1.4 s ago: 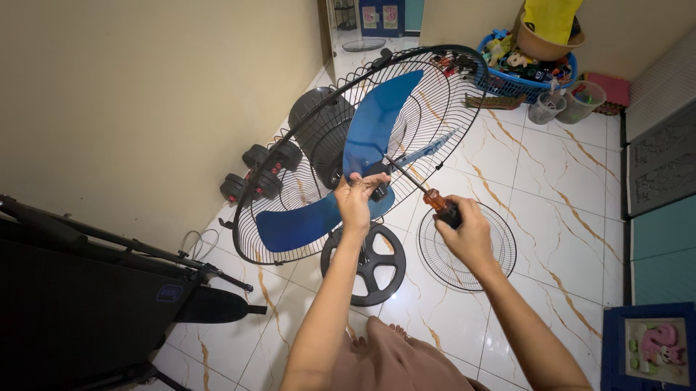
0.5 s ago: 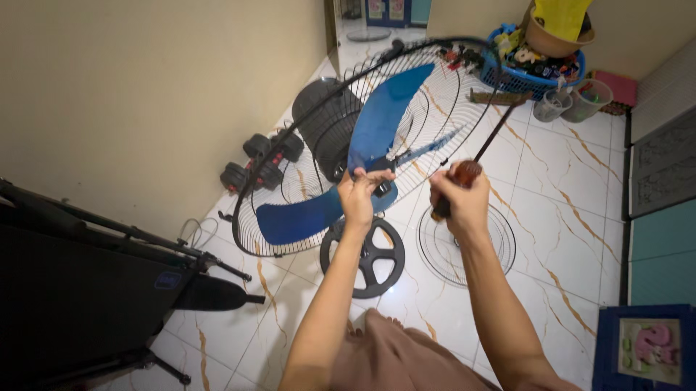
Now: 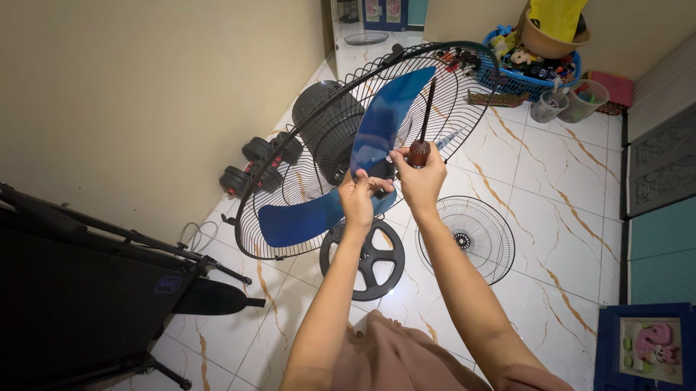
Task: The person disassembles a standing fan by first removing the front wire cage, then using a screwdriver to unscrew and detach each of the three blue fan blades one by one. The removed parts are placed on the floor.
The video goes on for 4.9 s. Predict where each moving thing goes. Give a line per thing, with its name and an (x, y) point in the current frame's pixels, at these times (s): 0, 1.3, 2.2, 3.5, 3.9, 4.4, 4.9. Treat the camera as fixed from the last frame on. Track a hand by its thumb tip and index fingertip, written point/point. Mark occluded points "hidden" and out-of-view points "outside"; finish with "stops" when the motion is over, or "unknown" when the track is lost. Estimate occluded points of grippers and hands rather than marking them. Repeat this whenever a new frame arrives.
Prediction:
screwdriver with orange and black handle: (421, 142) (422, 194) (444, 203) (435, 203) (437, 202) (432, 203) (436, 199)
blue fan blade: (385, 115) (391, 114) (391, 114) (401, 118) (402, 118) (402, 117) (408, 115)
left hand: (359, 172)/(378, 177) (352, 217)/(366, 200) (329, 182)/(331, 165) (361, 184)/(359, 162) (359, 181)/(359, 162) (359, 181)/(361, 162) (337, 187)/(342, 169)
right hand: (395, 151)/(407, 153) (405, 221)/(412, 211) (455, 225)/(455, 204) (451, 225)/(452, 205) (451, 225)/(454, 204) (443, 232)/(453, 207) (462, 218)/(453, 206)

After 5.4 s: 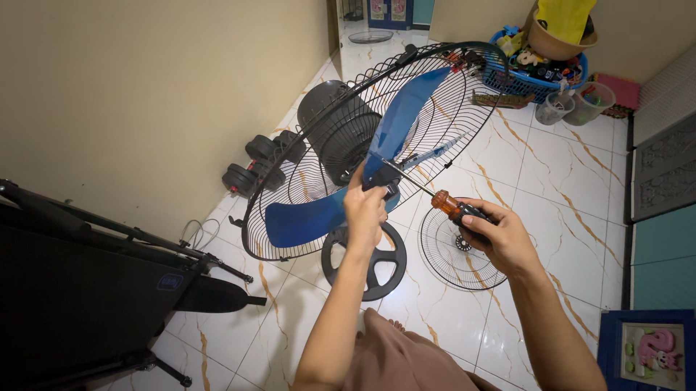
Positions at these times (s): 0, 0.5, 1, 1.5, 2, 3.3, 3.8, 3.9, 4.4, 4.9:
left hand: (384, 180)/(372, 161) (378, 166)/(379, 191) (381, 163)/(383, 165) (380, 163)/(377, 194) (377, 158)/(376, 188) (376, 159)/(375, 189) (374, 159)/(373, 189) (374, 158)/(373, 189) (373, 158)/(373, 189) (372, 160)/(375, 178)
right hand: (465, 218)/(457, 205) (455, 225)/(460, 202) (449, 226)/(463, 202) (465, 223)/(458, 203) (470, 216)/(462, 198) (459, 225)/(467, 197) (452, 229)/(467, 195) (449, 227)/(457, 197) (451, 234)/(449, 202) (458, 217)/(461, 195)

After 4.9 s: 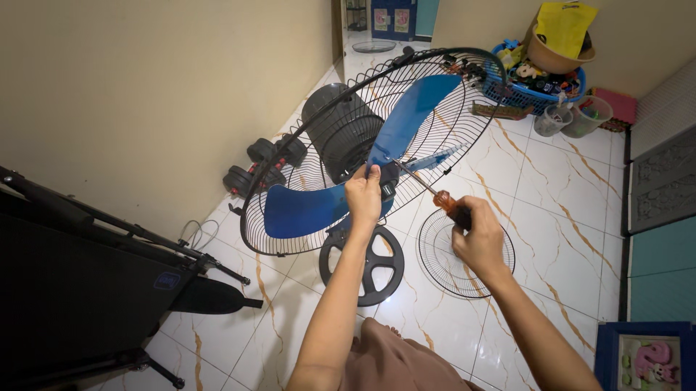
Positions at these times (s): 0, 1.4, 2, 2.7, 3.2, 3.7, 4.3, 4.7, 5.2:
screwdriver with orange and black handle: (439, 197) (435, 178) (413, 209) (442, 204) (423, 213) stops
blue fan blade: (410, 115) (412, 116) (412, 116) (412, 116) (413, 119) (426, 121) (427, 123) (427, 117) (430, 124)
left hand: (377, 165)/(379, 183) (356, 205)/(365, 200) (357, 208)/(371, 203) (349, 183)/(357, 173) (372, 180)/(373, 161) (372, 177)/(380, 160) (372, 173)/(384, 161) stops
right hand: (459, 224)/(463, 202) (399, 199)/(411, 192) (392, 240)/(402, 224) (445, 232)/(448, 212) (430, 235)/(435, 214) (435, 237)/(439, 217) (447, 233)/(446, 218) (435, 239)/(441, 218) (430, 240)/(444, 216)

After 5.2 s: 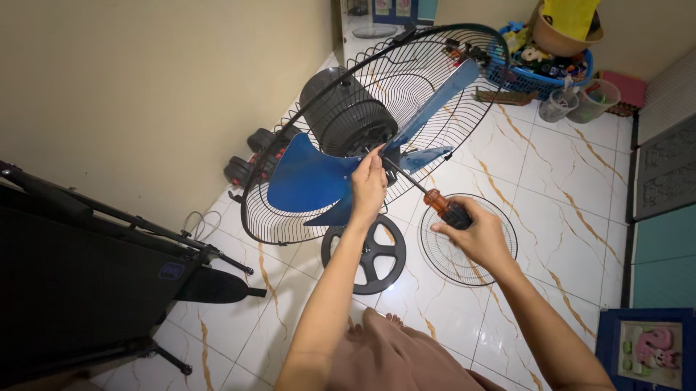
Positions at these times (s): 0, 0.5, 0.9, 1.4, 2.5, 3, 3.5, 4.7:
screwdriver with orange and black handle: (431, 197) (430, 199) (433, 198) (429, 189) (482, 153) (487, 93) (503, 77) (422, 199)
blue fan blade: (435, 104) (437, 99) (436, 103) (430, 95) (429, 110) (435, 110) (437, 103) (424, 90)
left hand: (377, 155)/(388, 145) (379, 156)/(389, 146) (380, 156)/(391, 146) (373, 152)/(382, 142) (367, 148)/(371, 143) (371, 148)/(376, 141) (380, 157)/(371, 140) (384, 138)/(382, 147)
right hand: (436, 225)/(450, 200) (437, 224)/(441, 200) (447, 220)/(443, 195) (435, 220)/(440, 184) (455, 173)/(469, 162) (441, 116)/(453, 113) (449, 103)/(469, 96) (428, 225)/(439, 201)

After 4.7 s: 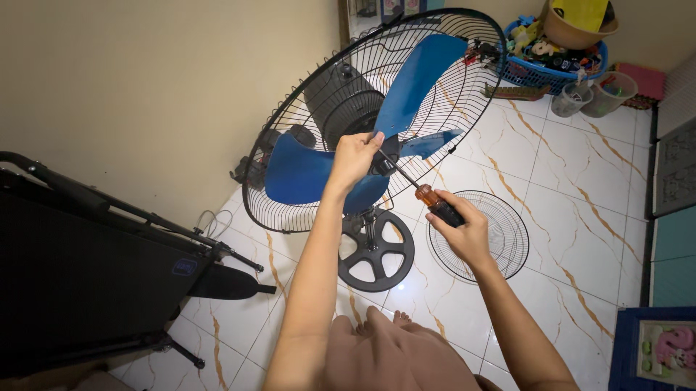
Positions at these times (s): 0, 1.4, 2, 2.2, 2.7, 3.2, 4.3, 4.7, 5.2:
screwdriver with orange and black handle: (422, 191) (420, 190) (418, 190) (422, 188) (422, 195) (456, 168) (529, 217) (575, 320) (538, 367)
blue fan blade: (416, 83) (419, 86) (414, 89) (415, 88) (418, 100) (417, 110) (480, 173) (529, 283) (513, 339)
black standing fan: (369, 125) (362, 128) (359, 131) (361, 131) (357, 131) (360, 130) (309, 235) stops
small metal screws: hidden hidden hidden hidden hidden hidden (373, 224) (428, 265) (412, 289)
left hand: (382, 134)/(382, 143) (383, 130)/(376, 149) (379, 132)/(370, 153) (380, 131)/(372, 152) (381, 131)/(376, 145) (379, 130)/(375, 145) (371, 202)/(384, 190) (425, 246)/(441, 250) (400, 270)/(419, 275)
right hand: (428, 216)/(438, 192) (431, 220)/(430, 204) (439, 218)/(436, 193) (436, 217)/(445, 191) (432, 221)/(439, 200) (418, 179)/(428, 179) (470, 224)/(490, 219) (528, 320)/(544, 323) (511, 364)/(518, 367)

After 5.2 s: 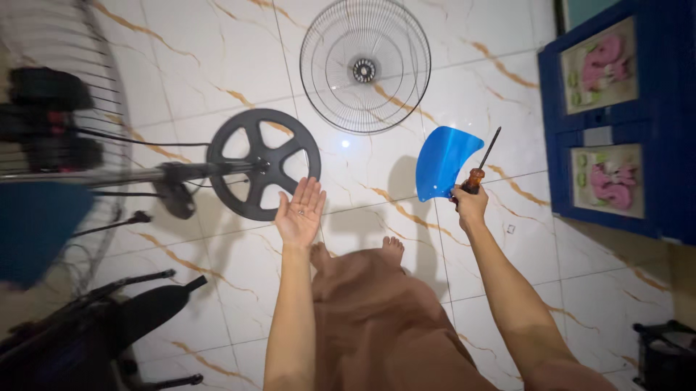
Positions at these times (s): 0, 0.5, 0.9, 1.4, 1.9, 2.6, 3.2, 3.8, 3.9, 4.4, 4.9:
screwdriver with orange and black handle: (480, 171) (451, 177) (440, 167) (434, 168) (455, 211) (444, 199) (445, 184) (465, 219) (467, 225) (443, 255) (403, 263)
blue fan blade: (445, 160) (425, 172) (415, 165) (416, 165) (404, 163) stops
small metal screws: (301, 213) (293, 205) (339, 215) (348, 215) hidden hidden (397, 186) hidden hidden hidden hidden
left hand: (279, 189)/(304, 176) (271, 198)/(283, 188) (326, 204)/(341, 198) (345, 206)/(353, 197) (378, 175)/(379, 165) (390, 172)/(386, 162) (295, 192)/(306, 180) (267, 275)/(282, 254) (257, 289)/(272, 266) (197, 352)/(207, 324) outside/(164, 364)
right hand: (453, 184)/(461, 184) (433, 185)/(439, 184) (425, 178)/(431, 175) (425, 181)/(432, 175) (442, 216)/(446, 215) (429, 206)/(431, 205) (431, 192)/(426, 182) (457, 230)/(442, 210) (458, 238)/(443, 215) (434, 271)/(418, 246) (392, 284)/(377, 259)

